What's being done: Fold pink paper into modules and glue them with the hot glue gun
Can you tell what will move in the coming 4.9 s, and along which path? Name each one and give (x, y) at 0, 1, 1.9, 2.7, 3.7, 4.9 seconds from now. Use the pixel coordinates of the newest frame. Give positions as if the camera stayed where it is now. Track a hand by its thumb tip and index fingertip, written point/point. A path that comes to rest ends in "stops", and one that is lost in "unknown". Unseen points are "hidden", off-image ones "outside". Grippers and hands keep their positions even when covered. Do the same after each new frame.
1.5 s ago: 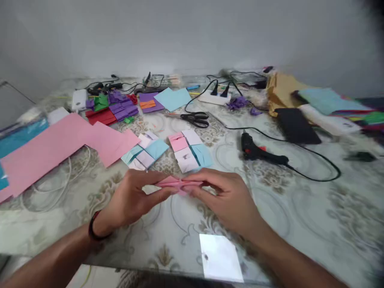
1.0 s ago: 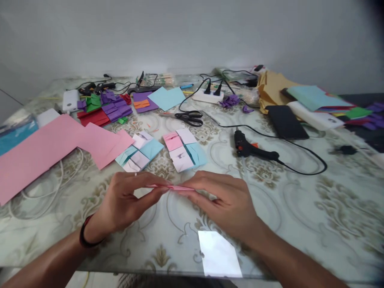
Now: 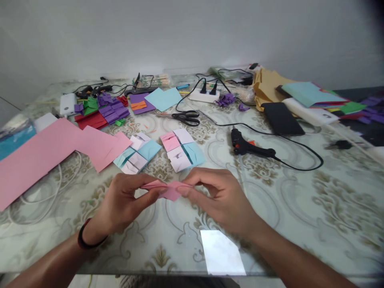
small folded pink paper: (170, 190) (176, 194) (180, 197) (170, 187) (174, 198) (178, 187)
left hand: (162, 187)/(166, 190) (169, 184)/(166, 210) (171, 194)/(168, 203) (164, 185)/(171, 190) (167, 190)/(171, 193) (158, 182)/(163, 174)
right hand: (176, 187)/(179, 195) (169, 191)/(179, 198) (171, 198)/(177, 202) (182, 187)/(173, 186) (175, 192)/(177, 195) (178, 183)/(179, 188)

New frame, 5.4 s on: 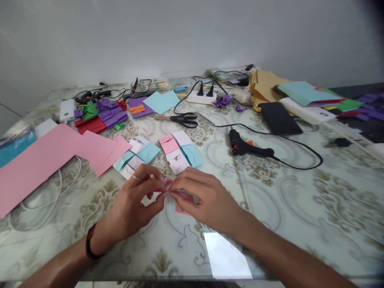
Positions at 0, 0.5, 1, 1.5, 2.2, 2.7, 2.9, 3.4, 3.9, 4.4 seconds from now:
small folded pink paper: (174, 193) (173, 186) (185, 205) (171, 185) (164, 186) (164, 181) (177, 182) (166, 184) (166, 182) (168, 191)
left hand: (162, 190)/(166, 192) (156, 189)/(162, 193) (165, 198)/(176, 185) (159, 180)/(159, 183) (149, 163)/(159, 160) (133, 152)/(155, 161) (152, 168)/(159, 163) (163, 184)/(157, 193) (160, 178)/(158, 189) (166, 187)/(166, 180)
right hand: (173, 190)/(172, 196) (184, 189)/(182, 198) (173, 189)/(178, 193) (179, 180)/(184, 185) (180, 187)/(176, 189) (184, 179)/(174, 179) (189, 172)/(175, 172) (184, 178)/(175, 184) (182, 183)/(176, 187) (173, 189)/(167, 191)

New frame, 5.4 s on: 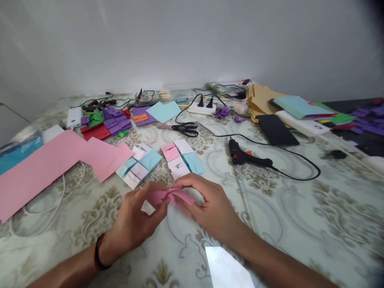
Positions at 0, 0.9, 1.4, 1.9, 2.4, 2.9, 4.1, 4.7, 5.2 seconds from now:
small folded pink paper: (172, 198) (163, 200) (170, 200) (170, 201) (170, 203) (170, 207) (166, 193) (168, 192) hidden
left hand: (165, 197)/(168, 191) (161, 186)/(156, 201) (168, 195)/(163, 207) (168, 197)/(164, 207) (169, 206)/(169, 204) (166, 208)/(171, 198) (166, 192)/(167, 194) (164, 191)/(166, 184) unknown
right hand: (175, 192)/(172, 190) (177, 195)/(164, 193) (178, 200)/(173, 200) (176, 199)/(176, 202) (175, 199)/(176, 204) (178, 200)/(180, 205) (172, 195)/(170, 182) (172, 185)/(174, 186) unknown

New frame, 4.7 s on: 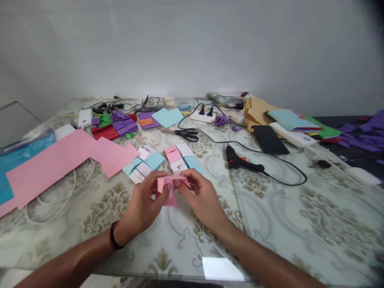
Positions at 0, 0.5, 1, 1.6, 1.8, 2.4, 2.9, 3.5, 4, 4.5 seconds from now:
small folded pink paper: (172, 186) (169, 137) (178, 120) (171, 118) (175, 118) (190, 108) (196, 105) (183, 114) stops
left hand: (168, 185)/(170, 180) (180, 111)/(183, 123) (184, 111)/(182, 128) (179, 107)/(186, 109) (178, 108)/(191, 103) (174, 99)/(180, 89) (168, 107)/(189, 92) (184, 107)/(181, 99) (182, 95)/(178, 106) (173, 93)/(181, 99)
right hand: (176, 181)/(178, 182) (220, 122)/(224, 89) (201, 102)/(200, 107) (190, 105)/(187, 97) (186, 105)/(183, 98) (205, 98)/(200, 83) (220, 88)/(202, 86) (190, 100)/(192, 95) (191, 96)/(191, 103) (197, 92)/(196, 96)

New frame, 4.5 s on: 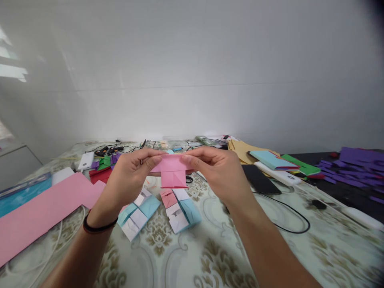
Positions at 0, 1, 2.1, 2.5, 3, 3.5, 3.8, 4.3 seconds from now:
small folded pink paper: (173, 170) (173, 190) (184, 178) (182, 178) (180, 182) (175, 173) (173, 189) (173, 186)
left hand: (163, 155)/(170, 158) (174, 169)/(177, 176) (172, 165)/(170, 170) (171, 166)/(170, 172) (171, 168)/(170, 174) (171, 164)/(172, 168) (168, 174)/(166, 183) (173, 173)/(172, 172)
right hand: (180, 156)/(180, 157) (178, 171)/(180, 175) (180, 161)/(179, 164) (178, 165)/(178, 168) (174, 166)/(175, 172) (179, 157)/(184, 164) (172, 171)/(170, 169) (177, 169)/(175, 172)

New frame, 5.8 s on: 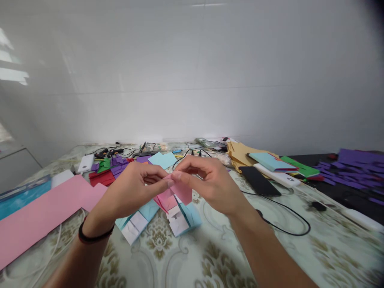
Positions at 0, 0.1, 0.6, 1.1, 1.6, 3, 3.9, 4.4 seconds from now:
small folded pink paper: (177, 189) (176, 190) (166, 179) (163, 198) (164, 201) (165, 181) (167, 181) (173, 183)
left hand: (175, 181)/(173, 191) (173, 181)/(170, 192) (170, 171)/(168, 181) (171, 192)/(163, 199) (171, 198)/(164, 208) (175, 175)/(168, 187) (175, 171)/(169, 179) (174, 176)/(167, 186)
right hand: (172, 173)/(176, 182) (172, 172)/(173, 181) (170, 168)/(177, 181) (187, 191)/(174, 192) (172, 211)/(167, 205) (173, 169)/(181, 178) (172, 170)/(187, 179) (171, 168)/(174, 177)

